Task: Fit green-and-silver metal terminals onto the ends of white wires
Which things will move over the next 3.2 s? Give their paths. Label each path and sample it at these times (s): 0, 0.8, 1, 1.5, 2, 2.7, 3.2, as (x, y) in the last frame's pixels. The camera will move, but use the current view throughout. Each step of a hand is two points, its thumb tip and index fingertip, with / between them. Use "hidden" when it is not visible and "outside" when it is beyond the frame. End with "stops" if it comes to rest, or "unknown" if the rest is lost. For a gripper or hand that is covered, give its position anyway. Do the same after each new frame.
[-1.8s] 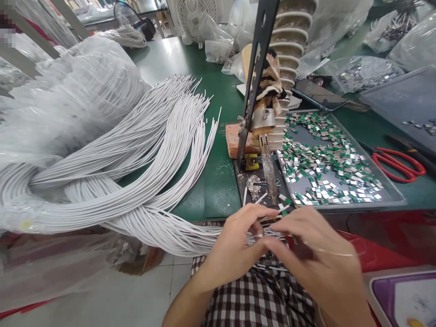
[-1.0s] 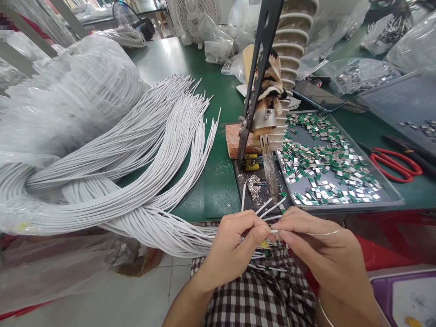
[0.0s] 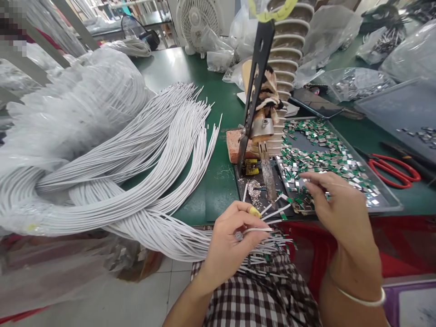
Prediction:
small bunch of white wires: (262, 218) (254, 218) (255, 219) (249, 214) stops
thin solder wire: (334, 185) (328, 239) (327, 240) (320, 231) (325, 235) (325, 235) (321, 237)
green-and-silver terminal: (302, 183) (274, 213) (275, 213) (276, 210) (275, 215) (270, 209) (269, 205)
left hand: (268, 231)/(269, 231) (262, 215)/(269, 228) (262, 214)/(270, 229) (263, 210)/(270, 225) (262, 213)/(269, 230) (265, 214)/(265, 226) (268, 212)/(264, 222)
right hand: (306, 180)/(296, 181) (277, 217)/(281, 221) (284, 220)/(278, 217) (284, 216)/(279, 210) (291, 221)/(283, 221) (293, 217)/(284, 211) (282, 216)/(282, 214)

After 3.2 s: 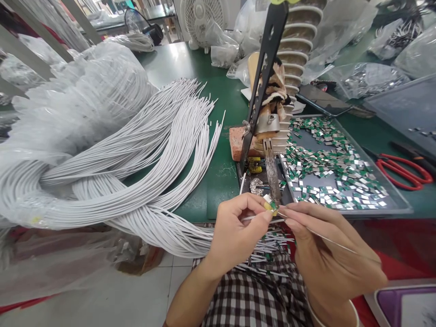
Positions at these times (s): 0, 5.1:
thick bundle of white wires with terminals: (164, 230) (187, 259)
left hand: (271, 212)/(267, 221) (192, 223)/(197, 221)

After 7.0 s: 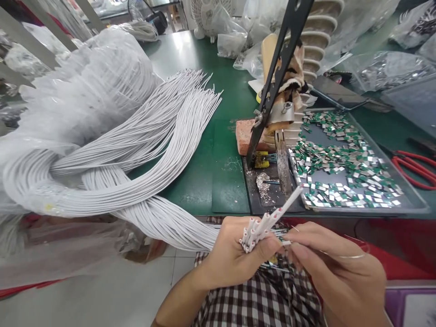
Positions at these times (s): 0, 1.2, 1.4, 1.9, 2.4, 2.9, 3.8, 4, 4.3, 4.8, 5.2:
bunch of white wires: (258, 233) (258, 205) (259, 204) (261, 204) (260, 196) (266, 202) (257, 191) (259, 198) (260, 198) (258, 194) (269, 213)
thin solder wire: (344, 256) (338, 221) (340, 231) (350, 234) (344, 233) (342, 221) (340, 234) (350, 239) (352, 231) (343, 235) (349, 235)
green-and-silver terminal: hidden (287, 208) (285, 208) (292, 211) (291, 202) (289, 207) (284, 198) (283, 203) (284, 204) (283, 200) (294, 219)
left hand: (281, 238)/(280, 262) (274, 211)/(280, 228) (274, 212)/(283, 228) (274, 211)/(278, 228) (276, 203)/(277, 218) (279, 212)/(282, 225) (278, 206)/(272, 225) (276, 212)/(272, 230) (277, 214)/(274, 230) (280, 210)/(273, 226) (284, 224)/(283, 241)
right hand: (289, 239)/(283, 242) (292, 211)/(292, 209) (286, 214)/(290, 213) (309, 215)/(296, 207) (294, 216)/(299, 203) (302, 210)/(293, 215) (295, 215)/(297, 207) (304, 217)/(299, 211) (314, 218)/(305, 203) (300, 219)/(301, 211) (300, 218)/(304, 216)

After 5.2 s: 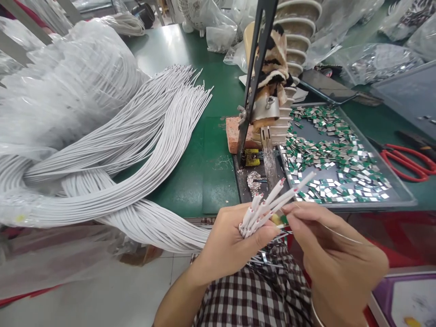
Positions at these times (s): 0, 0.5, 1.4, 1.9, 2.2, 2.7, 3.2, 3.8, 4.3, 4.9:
bunch of white wires: (259, 213) (262, 233) (255, 225) (248, 204) (249, 204) (252, 198) (252, 198) (248, 199) (254, 196) (245, 190)
thin solder wire: (337, 233) (385, 277) (321, 224) (326, 223) (328, 223) (333, 223) (337, 226) (333, 234) (332, 219) (328, 234)
green-and-silver terminal: hidden hidden hidden hidden (302, 184) (277, 203) (282, 208) (279, 208) (276, 204) (269, 197)
left hand: (273, 225)/(272, 242) (287, 245)/(288, 258) (281, 232)/(279, 236) (267, 214)/(269, 221) (265, 214)/(266, 223) (265, 208)/(267, 223) (263, 206)/(263, 224) (262, 207)/(264, 223) (269, 213)/(260, 229) (269, 209)/(256, 222)
right hand: (290, 218)/(292, 216) (283, 242)/(284, 246) (290, 216)/(286, 235) unknown

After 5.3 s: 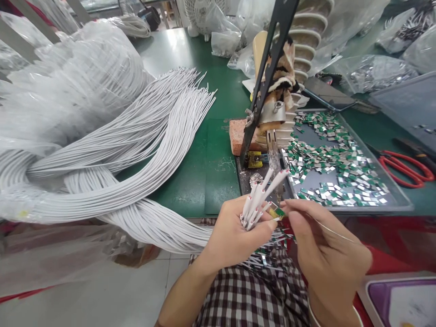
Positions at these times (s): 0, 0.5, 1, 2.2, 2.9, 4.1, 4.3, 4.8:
bunch of white wires: (258, 204) (266, 228) (251, 220) (251, 202) (252, 195) (249, 191) (248, 190) (256, 205)
thin solder wire: (334, 232) (345, 262) (330, 249) (332, 229) (333, 231) (333, 234) (334, 236) (331, 232)
green-and-silver terminal: hidden hidden hidden (278, 206) (281, 203) (274, 199) (274, 198) (279, 213)
left hand: (273, 220)/(267, 232) (285, 236)/(288, 244) (282, 231)/(275, 235) (267, 209)/(271, 217) (268, 208)/(272, 220) (276, 208)/(269, 218) (275, 208)/(268, 217) (277, 221)/(272, 235)
right hand: (290, 215)/(287, 206) (282, 233)/(281, 233) (284, 232)/(278, 240) (280, 210)/(281, 208) (287, 213)/(285, 206) (290, 210)/(290, 205) (288, 212)/(289, 206) (287, 214)/(286, 209)

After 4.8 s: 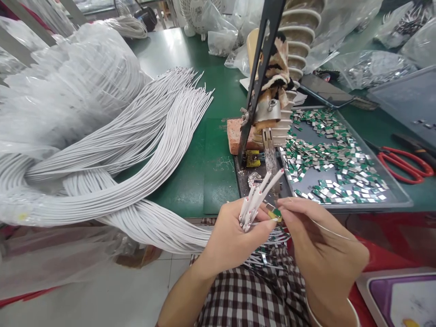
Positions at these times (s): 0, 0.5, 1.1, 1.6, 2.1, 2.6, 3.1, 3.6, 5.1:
bunch of white wires: (254, 204) (268, 239) (251, 229) (252, 227) (246, 213) (250, 208) (249, 201) stops
thin solder wire: (328, 230) (347, 257) (343, 256) (318, 229) (323, 226) (329, 223) (330, 230) (334, 235) (334, 233)
green-and-silver terminal: hidden hidden hidden hidden (291, 200) (277, 208) (280, 204) (279, 207) (275, 205)
left hand: (274, 220)/(269, 233) (284, 242)/(289, 259) (279, 236)/(276, 250) (278, 232)/(277, 243) (262, 216)/(269, 225) (263, 211)/(274, 222) (263, 205)/(272, 213) (262, 208)/(268, 220) (267, 214)/(264, 229)
right hand: (284, 212)/(283, 207) (279, 236)/(276, 230) (277, 237)/(274, 238) (288, 222)/(283, 240) (294, 196)/(291, 196) (278, 211)/(277, 208) (287, 214)/(281, 207) (296, 219)/(287, 217) (292, 214)/(283, 203)

